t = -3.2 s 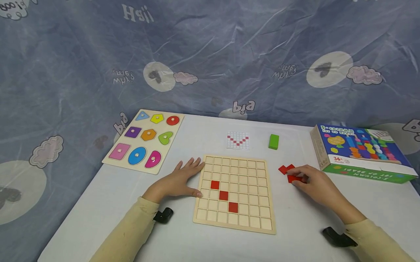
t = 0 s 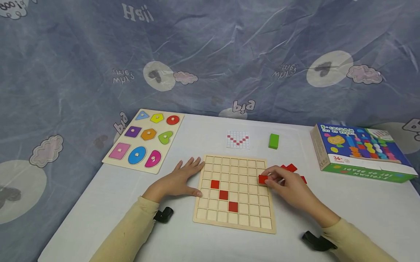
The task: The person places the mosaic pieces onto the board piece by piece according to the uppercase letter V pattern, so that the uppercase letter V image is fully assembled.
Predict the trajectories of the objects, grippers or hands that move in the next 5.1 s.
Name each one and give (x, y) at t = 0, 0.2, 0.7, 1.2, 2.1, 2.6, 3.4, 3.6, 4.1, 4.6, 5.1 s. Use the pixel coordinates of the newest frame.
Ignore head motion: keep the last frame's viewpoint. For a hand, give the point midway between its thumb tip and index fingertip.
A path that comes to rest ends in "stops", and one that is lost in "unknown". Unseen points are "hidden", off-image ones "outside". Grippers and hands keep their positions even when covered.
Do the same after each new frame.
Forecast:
red square mosaic tile: (263, 179) (259, 179) (249, 179) (239, 177) (222, 176) (214, 176) (209, 174) stops
right hand: (269, 180) (264, 180) (255, 180) (245, 178) (227, 175) (218, 175) (214, 175) stops

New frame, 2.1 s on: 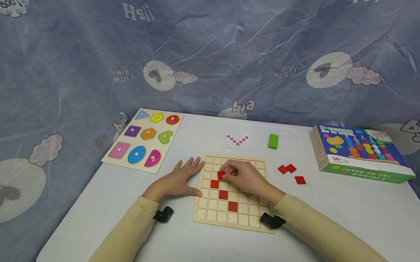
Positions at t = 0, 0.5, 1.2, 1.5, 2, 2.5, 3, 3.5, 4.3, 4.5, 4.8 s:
red square mosaic tile: (222, 175) (214, 175) (209, 174) stops
right hand: (227, 174) (218, 174) (213, 175) (213, 175) (211, 175) (211, 175) (212, 174) (215, 173) (228, 177) (231, 179) (242, 182)

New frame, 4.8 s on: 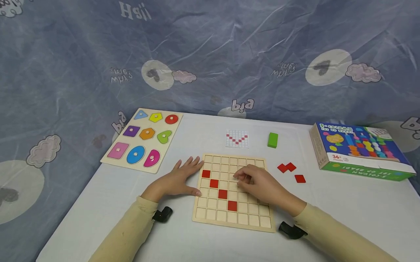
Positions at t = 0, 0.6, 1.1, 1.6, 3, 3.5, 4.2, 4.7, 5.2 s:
red square mosaic tile: (300, 178) (300, 178) (300, 178) (300, 178) (298, 180) (297, 180) (290, 180) (281, 183) (271, 186)
right hand: (241, 182) (258, 183) (278, 182) (297, 179) (301, 181) (300, 182) (295, 180) (288, 183) (278, 187)

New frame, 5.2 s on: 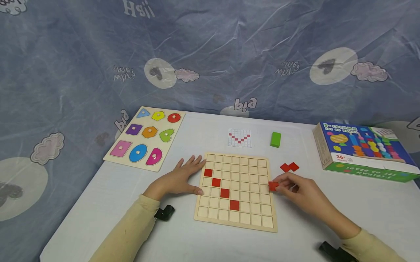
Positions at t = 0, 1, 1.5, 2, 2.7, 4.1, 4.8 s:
red square mosaic tile: (274, 186) (254, 194) (249, 196) (245, 195) stops
right hand: (281, 186) (259, 196) (255, 198) (252, 198) (249, 197) (257, 194) (274, 184)

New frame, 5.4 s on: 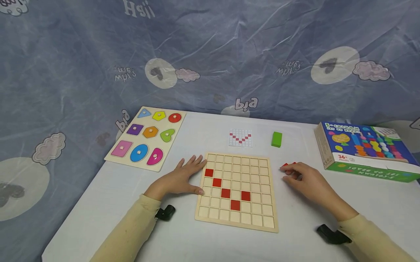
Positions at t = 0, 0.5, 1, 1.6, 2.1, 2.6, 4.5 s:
red square mosaic tile: (285, 165) (285, 167) (285, 167) (286, 167) (285, 168) (283, 170) (262, 187)
right hand: (287, 174) (292, 170) (290, 168) (290, 169) (289, 169) (290, 169) (269, 187)

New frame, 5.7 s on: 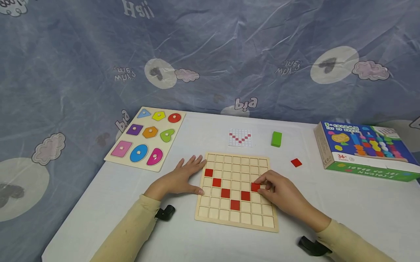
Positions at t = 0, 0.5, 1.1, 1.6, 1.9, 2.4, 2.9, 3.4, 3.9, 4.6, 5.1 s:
right hand: (262, 188) (260, 189) (260, 189) (261, 188) (262, 188) (262, 188) (267, 186) (279, 179) (291, 169) (301, 163) (300, 164)

